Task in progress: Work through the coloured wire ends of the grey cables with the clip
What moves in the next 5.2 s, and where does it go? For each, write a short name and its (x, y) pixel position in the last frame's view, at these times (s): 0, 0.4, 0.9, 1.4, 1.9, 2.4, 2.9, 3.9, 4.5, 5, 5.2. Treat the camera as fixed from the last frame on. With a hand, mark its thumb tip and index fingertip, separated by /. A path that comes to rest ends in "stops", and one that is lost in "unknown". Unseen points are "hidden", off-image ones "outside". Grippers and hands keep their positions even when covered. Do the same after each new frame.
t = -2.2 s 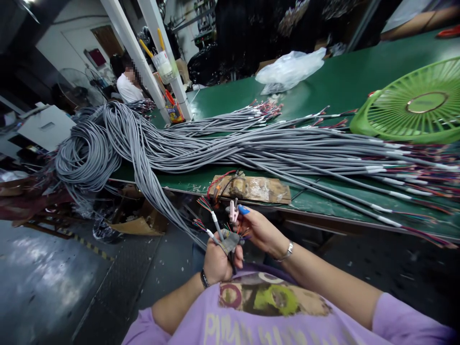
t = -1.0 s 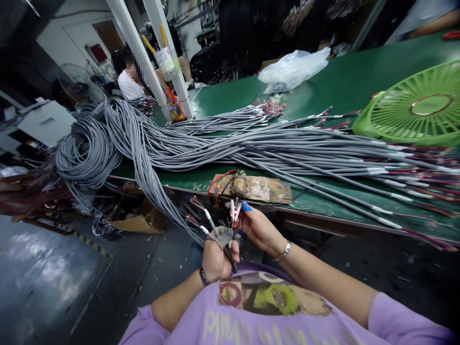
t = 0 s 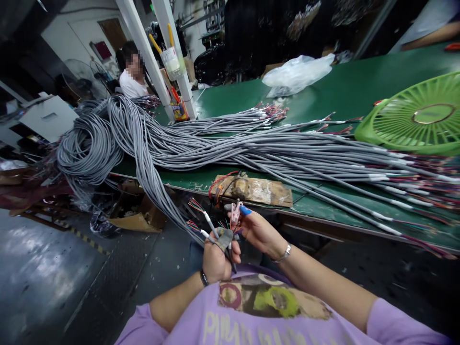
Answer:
left hand: (230, 229)/(229, 237) (228, 226)/(231, 234) (230, 226)/(232, 235) (232, 237)/(233, 244) (236, 242)/(237, 248) (240, 244)/(237, 248) (234, 239)/(232, 245) (234, 227)/(233, 232) (237, 236)/(236, 240) (233, 229)/(231, 233) (236, 229)/(234, 234)
right hand: (240, 206)/(233, 210) (238, 206)/(233, 209) (239, 206)/(233, 210) (244, 237)/(236, 236) (235, 237)/(231, 240) (237, 235)/(235, 230) (234, 235)/(237, 241) (242, 202)/(233, 211) (244, 200)/(232, 210) (240, 203)/(233, 210) (238, 203)/(232, 207)

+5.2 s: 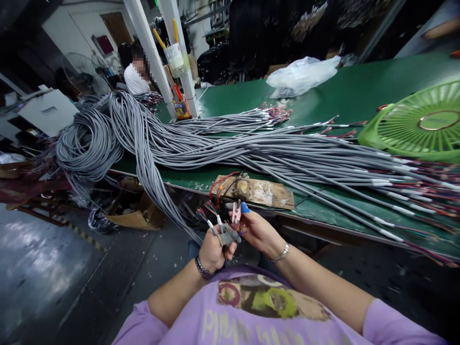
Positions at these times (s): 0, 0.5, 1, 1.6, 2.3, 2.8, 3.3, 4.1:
left hand: (236, 231)/(234, 235) (236, 236)/(236, 241) (236, 228)/(236, 233) (238, 229)/(238, 234) (233, 228)/(233, 235) (233, 228)/(233, 234) (235, 229)/(235, 236) (246, 246)/(241, 251)
right hand: (239, 204)/(233, 208) (240, 211)/(235, 214) (239, 205)/(235, 211) (241, 205)/(234, 211) (240, 207)/(234, 212) (239, 206)/(235, 210) (240, 206)/(234, 209) (236, 238)/(238, 243)

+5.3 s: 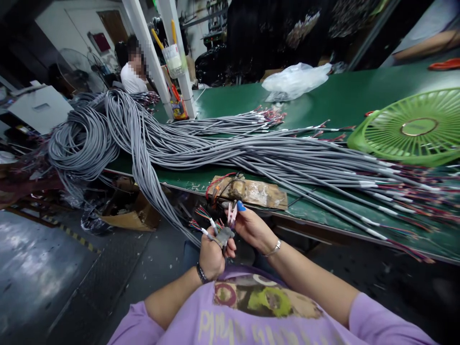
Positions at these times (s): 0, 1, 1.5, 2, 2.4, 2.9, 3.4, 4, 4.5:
left hand: (229, 227)/(228, 233) (229, 237)/(228, 244) (224, 231)/(223, 237) (231, 228)/(230, 234) (231, 230)/(230, 236) (226, 226)/(226, 233) (230, 225)/(229, 231) (223, 230)/(219, 234) (227, 227)/(222, 229)
right hand: (236, 203)/(229, 208) (231, 235)/(235, 239) (239, 232)/(243, 241) (236, 203)/(230, 212) (239, 201)/(229, 212) (237, 207)/(234, 217) (238, 203)/(226, 212) (242, 214)/(235, 222) (235, 207)/(233, 218)

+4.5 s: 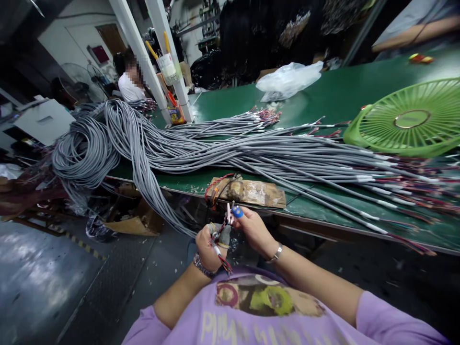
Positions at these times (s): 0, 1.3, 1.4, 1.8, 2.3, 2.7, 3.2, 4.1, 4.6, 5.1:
left hand: (226, 228)/(222, 230) (226, 238)/(234, 249) (232, 246)/(233, 264) (233, 251)/(235, 256) (227, 238)/(229, 249) (230, 241)/(229, 252) (230, 242)/(230, 258) (229, 241)/(231, 259) (227, 240)/(228, 251) (225, 239)/(227, 247)
right hand: (233, 208)/(232, 218) (238, 234)/(236, 236) (235, 242)/(230, 241) (227, 241)/(229, 244) (229, 238)/(233, 240) (226, 239)/(227, 235) (225, 236)/(229, 239) stops

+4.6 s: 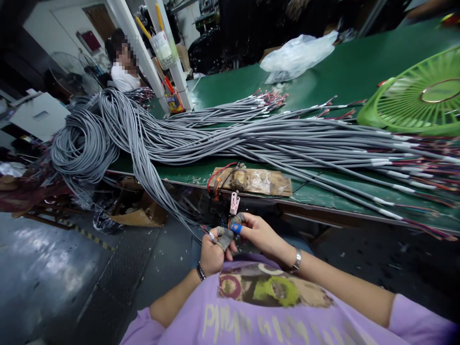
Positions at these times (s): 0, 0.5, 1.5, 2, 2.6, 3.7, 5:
left hand: (231, 230)/(232, 241) (229, 229)/(231, 237) (235, 222)/(236, 231) (236, 227)/(238, 237) (233, 221)/(237, 229) (234, 227)/(237, 234) (232, 223)/(235, 229)
right hand: (230, 227)/(233, 228) (229, 224)/(233, 228) (237, 193)/(231, 202) (242, 196)/(234, 205) (237, 193)/(230, 201) (244, 199)/(234, 210) (241, 195)/(233, 206)

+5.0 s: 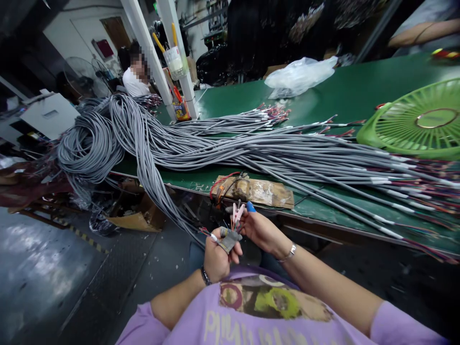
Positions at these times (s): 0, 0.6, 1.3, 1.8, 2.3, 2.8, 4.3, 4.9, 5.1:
left hand: (234, 233)/(237, 238) (234, 234)/(236, 240) (234, 233)/(235, 240) (232, 237)/(234, 242) (246, 246)/(241, 253) (238, 241)/(238, 252) (234, 234)/(237, 242) (240, 237)/(238, 248) (239, 237)/(237, 249)
right hand: (244, 205)/(235, 215) (246, 201)/(233, 211) (240, 206)/(234, 212) (246, 204)/(239, 215) (234, 236)/(235, 241) (235, 236)/(234, 239) (245, 204)/(237, 219) (236, 231)/(235, 234) (235, 232)/(235, 236)

